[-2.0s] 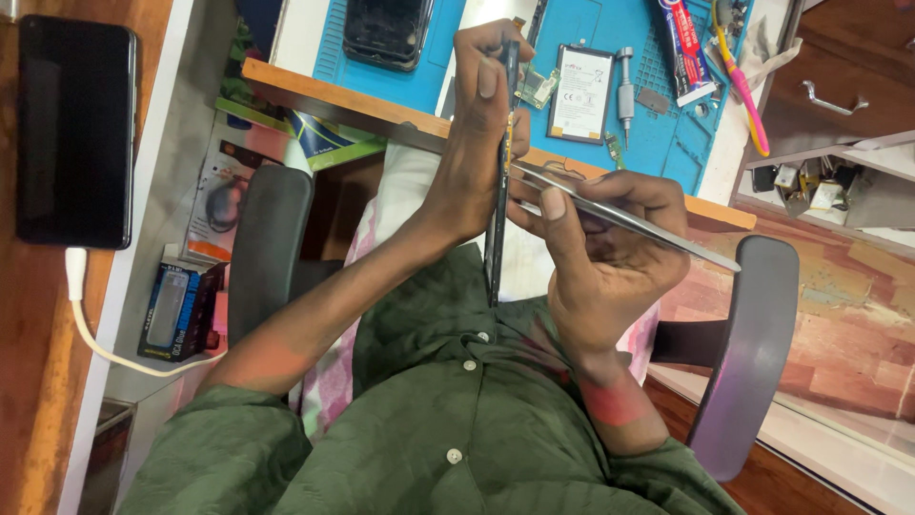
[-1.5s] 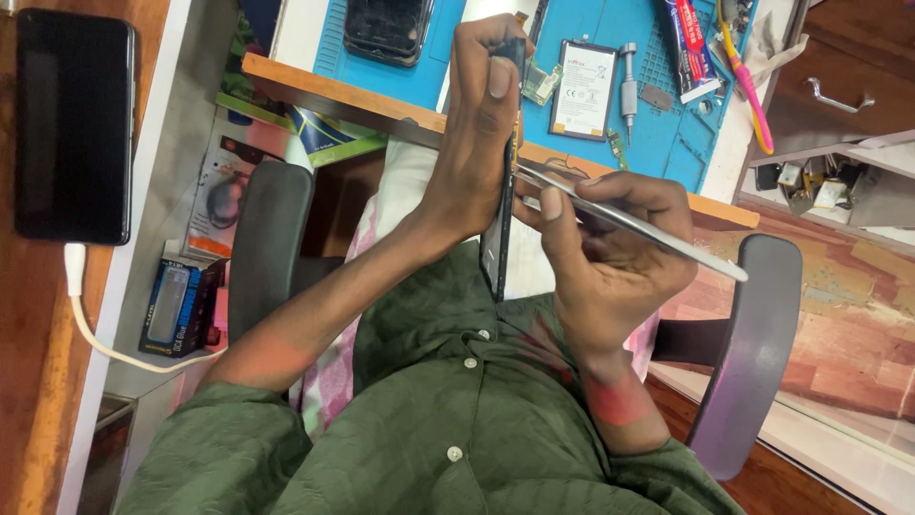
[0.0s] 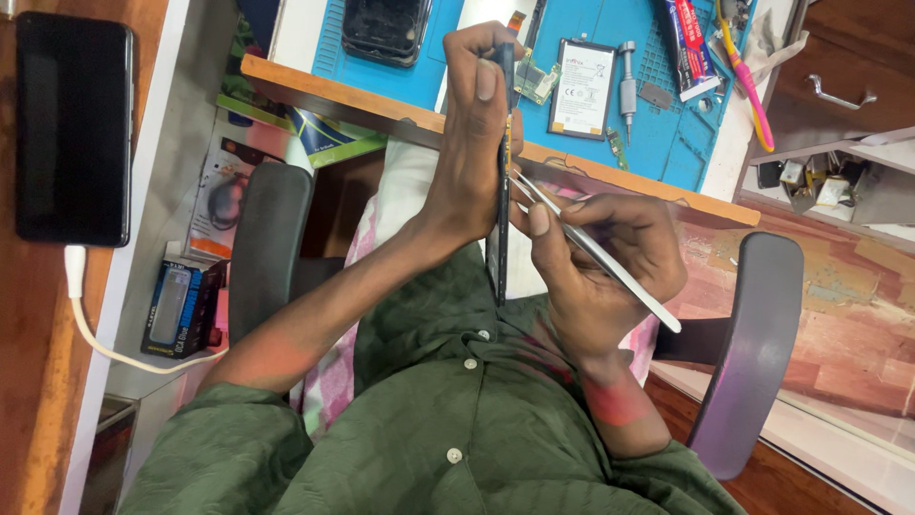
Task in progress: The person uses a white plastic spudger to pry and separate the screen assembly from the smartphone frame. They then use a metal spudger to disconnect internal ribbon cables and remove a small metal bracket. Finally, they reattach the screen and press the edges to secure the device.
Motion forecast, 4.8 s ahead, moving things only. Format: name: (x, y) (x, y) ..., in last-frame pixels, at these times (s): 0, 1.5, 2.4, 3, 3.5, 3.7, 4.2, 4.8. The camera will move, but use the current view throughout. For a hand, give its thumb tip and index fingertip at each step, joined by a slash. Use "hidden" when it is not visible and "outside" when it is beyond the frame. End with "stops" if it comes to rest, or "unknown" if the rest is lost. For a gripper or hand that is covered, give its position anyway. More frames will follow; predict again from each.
disassembled smartphone frame: (505, 175) (503, 186) (506, 193) (517, 204) (519, 209) stops
metal tweezers: (598, 253) (593, 247) (607, 253) (646, 247) (640, 242) (637, 242) (629, 248) (629, 226)
left hand: (480, 81)/(509, 49) (491, 81)/(529, 89) (520, 98)/(558, 99) (547, 107)/(588, 125) (542, 104)/(581, 125) (538, 108)/(580, 119) (541, 111)/(569, 129) (541, 120)/(579, 145)
right hand: (549, 213)/(581, 215) (544, 229)/(581, 232) (542, 213)/(583, 225) (596, 200)/(633, 203) (591, 196)/(628, 204) (588, 197)/(625, 199) (581, 200)/(617, 202) (578, 187)/(619, 194)

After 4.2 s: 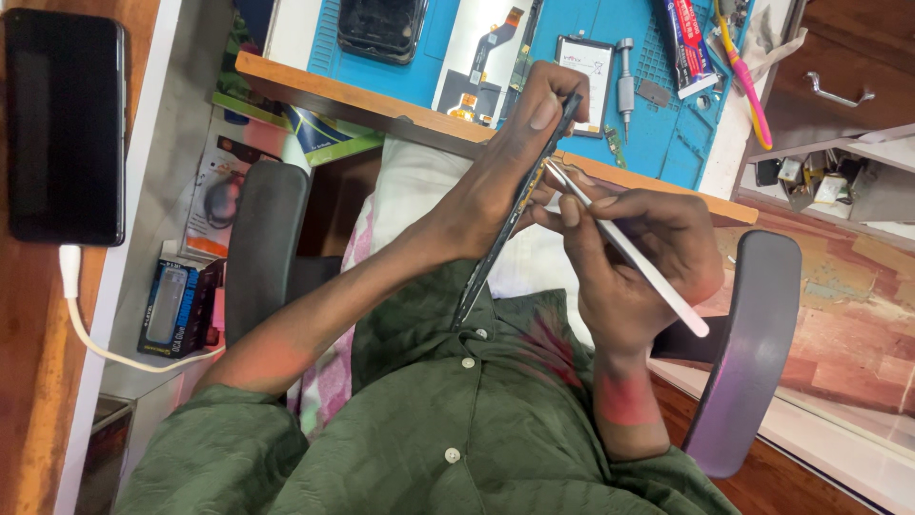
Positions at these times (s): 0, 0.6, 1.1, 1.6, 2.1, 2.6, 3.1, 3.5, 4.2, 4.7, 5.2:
metal tweezers: (628, 248) (627, 226) (642, 227) (650, 238) (684, 238) (643, 253) (634, 254) (634, 260) (614, 267) (586, 275) (611, 260)
left hand: (539, 110)/(567, 128) (540, 119)/(578, 144) (558, 114)/(587, 131) (567, 111)/(590, 135) (584, 138)/(602, 175) (572, 111)/(595, 155) (566, 113)/(588, 157) (566, 115)/(583, 152) (548, 165)/(554, 92) (549, 194)/(544, 85) (554, 155)/(590, 116)
right hand: (579, 199)/(615, 202) (576, 187)/(617, 193) (588, 197)/(628, 201) (596, 203)/(634, 206) (625, 209)/(668, 204) (576, 214)/(617, 212) (567, 221)/(603, 214) (559, 227)/(597, 215) (547, 222)/(562, 218) (535, 223)/(555, 218) (556, 214)/(580, 211)

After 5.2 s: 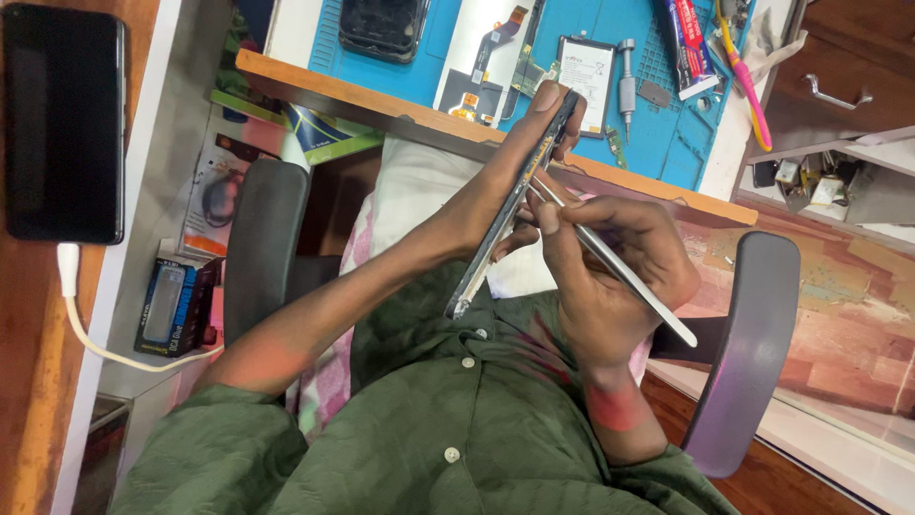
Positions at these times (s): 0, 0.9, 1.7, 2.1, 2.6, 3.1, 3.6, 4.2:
disassembled smartphone frame: (512, 203) (513, 209) (521, 211) (523, 213) (523, 221) (523, 218) (519, 209) (508, 194)
metal tweezers: (612, 260) (629, 267) (593, 287) (590, 283) (587, 278) (591, 278) (590, 269) (567, 258)
left hand: (555, 155)/(591, 116) (550, 135)/(558, 104) (550, 145)/(556, 95) (542, 127)/(554, 105) (532, 121)/(562, 133) (531, 135)/(555, 105) (552, 185)/(551, 94) (536, 137)/(539, 75)
right hand: (557, 215)/(581, 211) (547, 223)/(569, 215) (538, 225)/(559, 231) (538, 227)/(561, 237) (539, 222)/(561, 234) (536, 223)/(560, 234) (529, 208)/(562, 192) (582, 229)/(549, 187)

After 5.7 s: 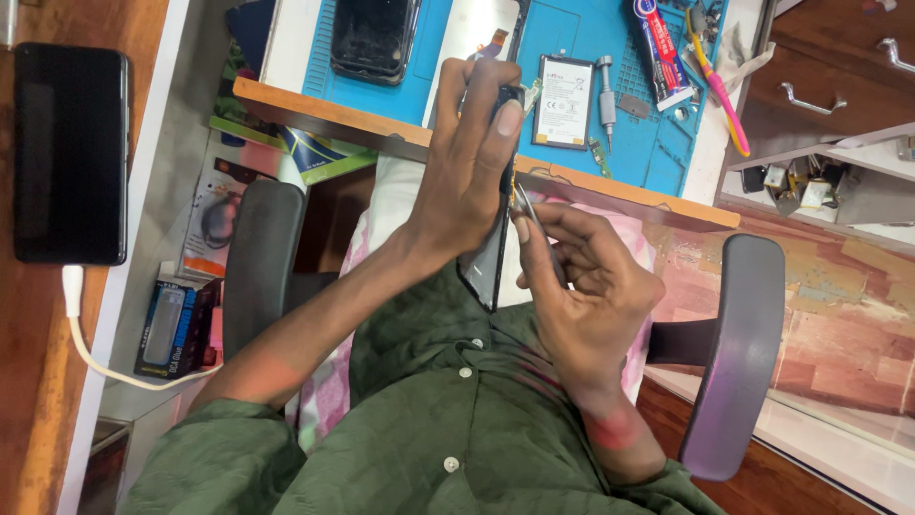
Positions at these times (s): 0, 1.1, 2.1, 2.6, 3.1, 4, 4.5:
left hand: (513, 122)/(513, 84) (475, 128)/(500, 119) (480, 124)/(510, 125) (482, 124)/(507, 117) (483, 125)/(491, 109) (482, 142)/(494, 118) (487, 144)/(496, 113)

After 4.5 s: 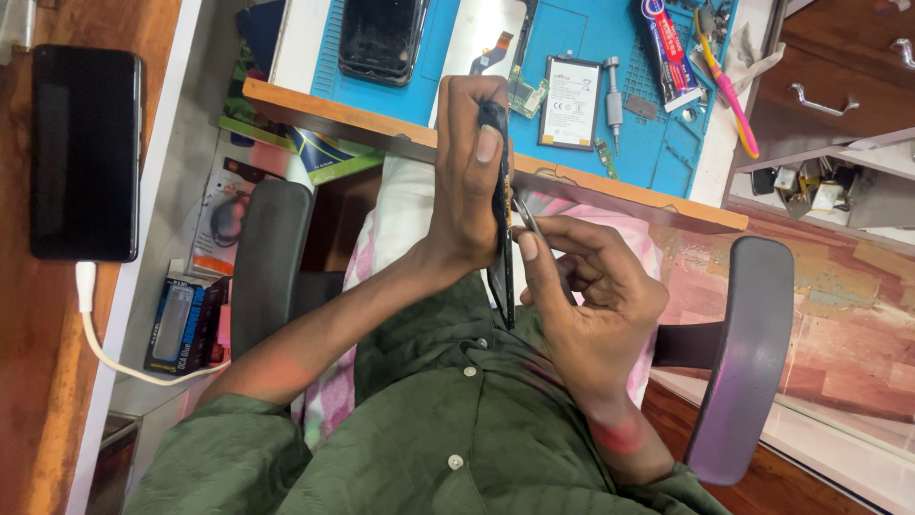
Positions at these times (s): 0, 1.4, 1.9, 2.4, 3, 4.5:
metal tweezers: (540, 240) (547, 257) (543, 260) (540, 263) (539, 256) (538, 255)
left hand: (491, 147)/(500, 117) (486, 148)/(499, 115) (477, 145)/(501, 132) (481, 150)/(487, 115) (471, 148)/(489, 117) (470, 165)/(494, 106)
right hand: (528, 243)/(542, 222) (526, 240)/(541, 214) (523, 247)/(538, 217) (522, 249)/(537, 218) (520, 241)/(533, 211) (512, 243)/(518, 218)

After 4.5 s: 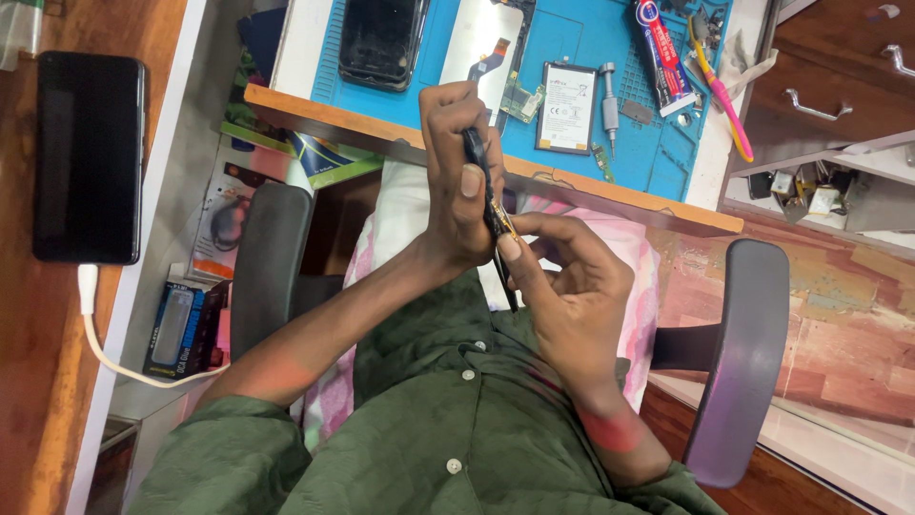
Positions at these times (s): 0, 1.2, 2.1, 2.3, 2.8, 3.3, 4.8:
disassembled smartphone frame: (493, 219) (494, 210) (509, 201) (505, 206) (511, 213) stops
metal tweezers: (535, 257) (525, 245) (558, 247) (542, 245) (537, 230) (539, 223) (546, 193)
left hand: (467, 168)/(490, 110) (459, 153)/(496, 131) (497, 185)/(526, 146) (497, 183)/(522, 144) (502, 180)/(513, 161) (507, 185)/(526, 152) (516, 186)/(541, 155)
right hand: (509, 245)/(515, 220) (505, 239)/(510, 215) (487, 237)/(513, 209) (505, 226)/(515, 209) (506, 218)/(511, 204) (511, 220)/(507, 206) (522, 214)/(508, 213)

